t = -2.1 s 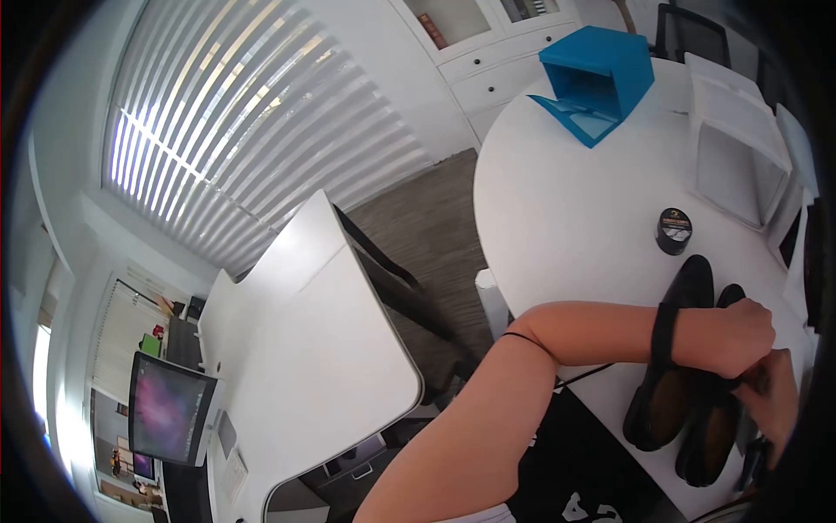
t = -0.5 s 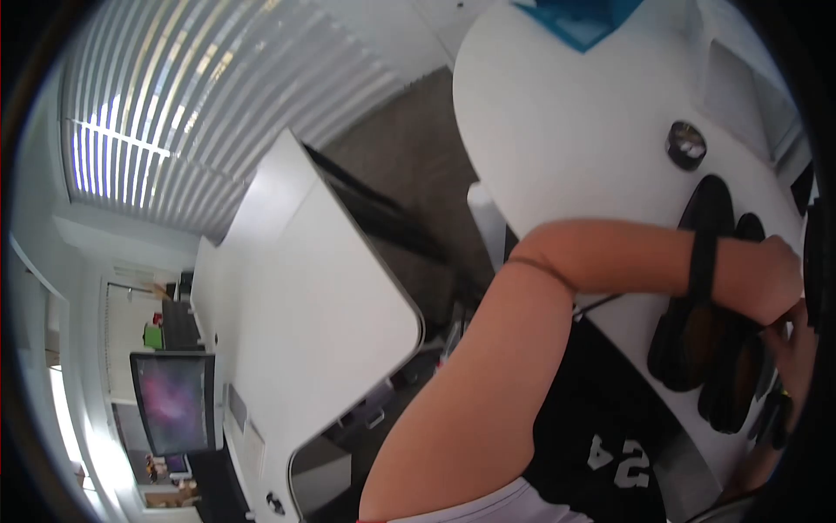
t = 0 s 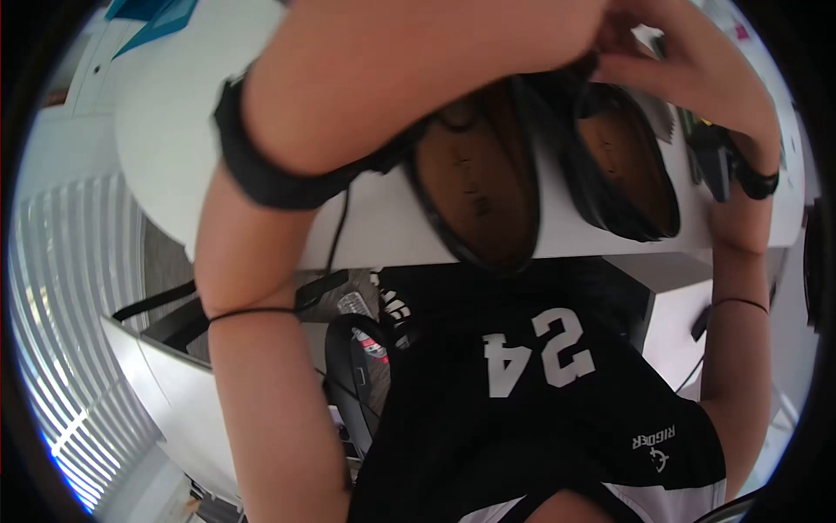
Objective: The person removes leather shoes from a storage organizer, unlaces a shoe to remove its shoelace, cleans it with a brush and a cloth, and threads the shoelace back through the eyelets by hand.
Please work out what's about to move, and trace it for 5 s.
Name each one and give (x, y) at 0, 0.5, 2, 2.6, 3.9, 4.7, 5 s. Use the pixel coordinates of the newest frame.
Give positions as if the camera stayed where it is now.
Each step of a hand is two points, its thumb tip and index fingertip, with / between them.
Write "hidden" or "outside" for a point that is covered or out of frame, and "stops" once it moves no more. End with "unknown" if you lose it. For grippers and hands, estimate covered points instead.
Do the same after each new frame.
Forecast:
black leather shoe: (598, 131) (598, 116) (591, 105) (595, 101) (602, 86) stops
black shoelace: hidden (574, 62) (574, 59) (576, 51) (587, 29) stops
left hand: (566, 23)/(558, 10) (562, 27)/(561, 14) (552, 31)/(541, 25) (549, 30)/(544, 20) (542, 10)/(534, 2) (567, 19)/(557, 5) (557, 15)/(549, 5)
right hand: (601, 76)/(596, 35) (598, 79)/(599, 46) (600, 81)/(601, 55) (600, 81)/(610, 57) (623, 53)/(627, 48) (627, 47)/(618, 48) (626, 49)/(617, 47)

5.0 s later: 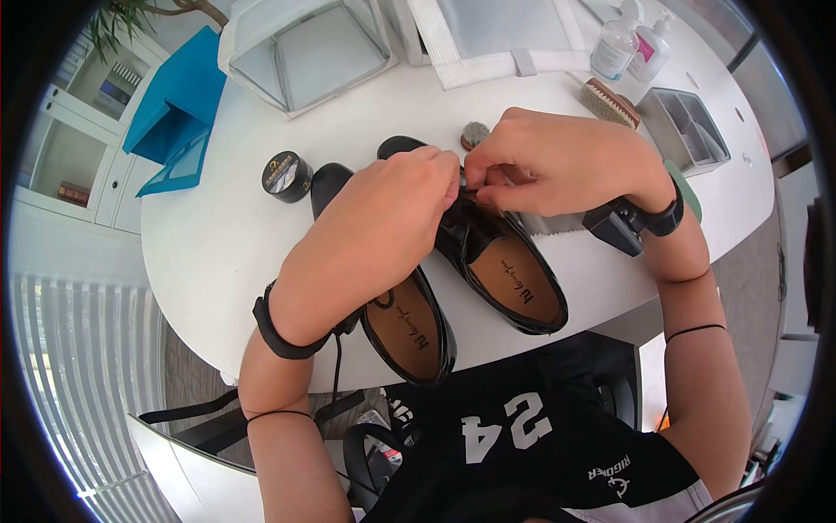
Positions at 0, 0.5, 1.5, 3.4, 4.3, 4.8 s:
right hand: (490, 201)/(491, 196) (495, 192)/(498, 187) (551, 498)/(547, 472) unknown

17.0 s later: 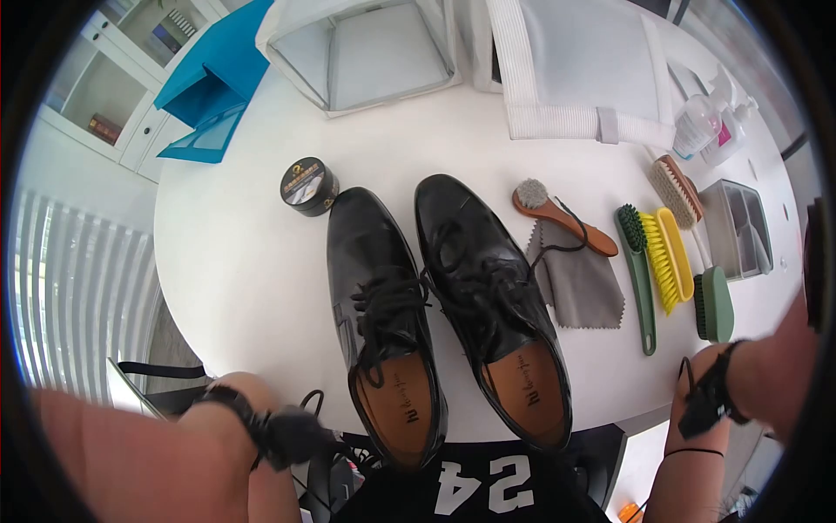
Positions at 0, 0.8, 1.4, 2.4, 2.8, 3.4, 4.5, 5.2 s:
black leather shoe: (494, 307) (505, 321) (503, 309) (501, 291) (501, 293) (503, 299) (521, 301) (521, 294)
black shoelace: (494, 277) (499, 282) (502, 269) (489, 266) (490, 267) (492, 266) (505, 264) (504, 256)

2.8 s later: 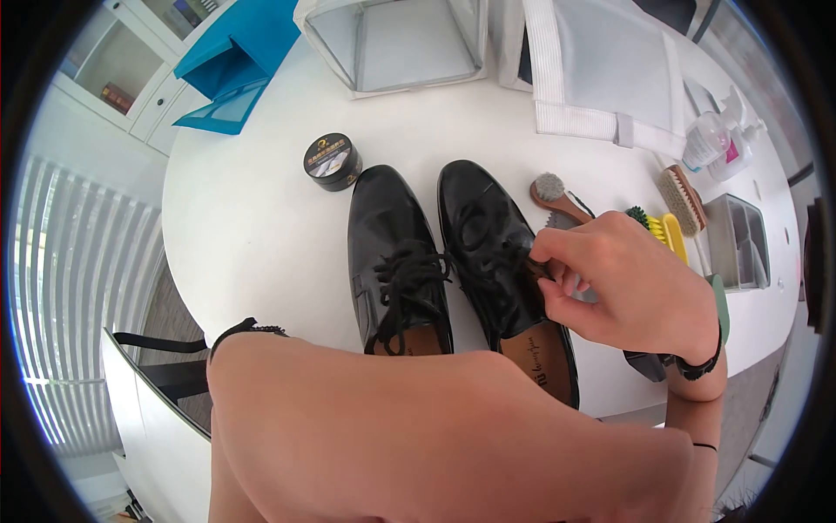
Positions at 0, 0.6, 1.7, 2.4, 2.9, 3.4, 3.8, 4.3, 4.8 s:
black leather shoe: (506, 285) (507, 291) (524, 296) (524, 289) (523, 288) (509, 290) (520, 258) (527, 258) (530, 257)
black leather shoe: (398, 285) (398, 285) (398, 285) (398, 285) (398, 285) (398, 285) (398, 285) (362, 314) (344, 319)
black shoelace: (496, 259) (498, 259) (511, 257) (511, 250) (509, 249) (497, 252) (516, 222) (518, 218) (523, 219)
left hand: (554, 483)/(539, 442) (320, 105)/(312, 139) (392, 159)/(357, 184) (384, 156)/(372, 143) (386, 155)/(372, 145) (370, 148)/(352, 115) (419, 306)/(436, 255) (401, 339)/(414, 330) (346, 167)/(342, 127)
right hand: (556, 287)/(559, 276) (548, 286)/(554, 271) (523, 284)/(535, 259) (533, 278)/(533, 251) (522, 283)/(533, 256) (522, 280)/(536, 255) (561, 229)/(583, 229) (560, 228)/(575, 226) (557, 229)/(571, 222)

